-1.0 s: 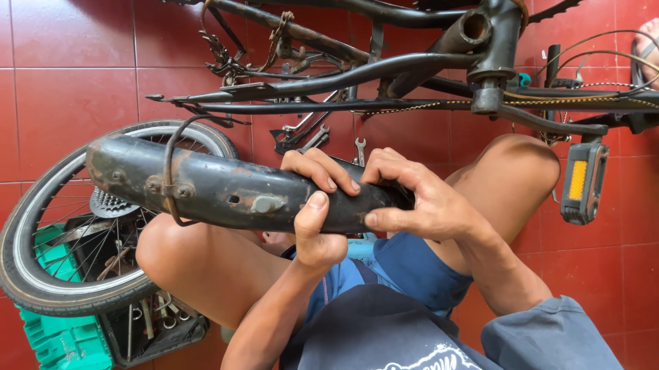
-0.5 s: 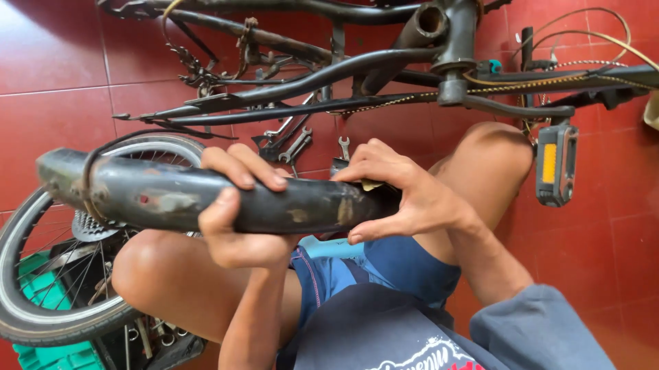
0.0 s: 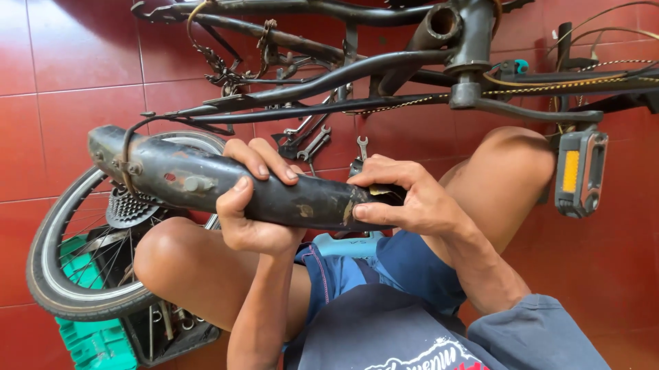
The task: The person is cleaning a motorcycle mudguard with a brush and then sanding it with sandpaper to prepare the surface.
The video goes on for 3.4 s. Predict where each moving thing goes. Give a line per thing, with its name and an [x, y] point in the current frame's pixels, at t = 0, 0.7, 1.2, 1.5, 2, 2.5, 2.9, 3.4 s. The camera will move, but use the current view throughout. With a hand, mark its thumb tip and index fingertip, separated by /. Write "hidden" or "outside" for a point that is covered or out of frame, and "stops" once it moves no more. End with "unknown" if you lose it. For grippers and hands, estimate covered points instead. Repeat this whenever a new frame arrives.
black curved mudguard: [273, 198] [273, 202] [258, 214] [239, 210] [239, 188] [215, 230] [211, 207] [155, 232]
small dark piece of sandpaper: [384, 192] [382, 186] [362, 201] [373, 217] [374, 203] [376, 207] [392, 156] [391, 176]
left hand: [242, 182]/[252, 176] [235, 185]/[241, 176] [197, 194]/[209, 184] [163, 186]/[180, 175] [127, 163]/[147, 137] [299, 230]/[272, 181] [183, 241]/[205, 180] [152, 251]/[172, 198]
right hand: [354, 213]/[349, 200] [354, 190]/[351, 204] [328, 221]/[343, 220] [344, 247]/[328, 189] [347, 229]/[335, 173] [340, 258]/[333, 190] [375, 147]/[383, 158] [373, 204]/[383, 192]

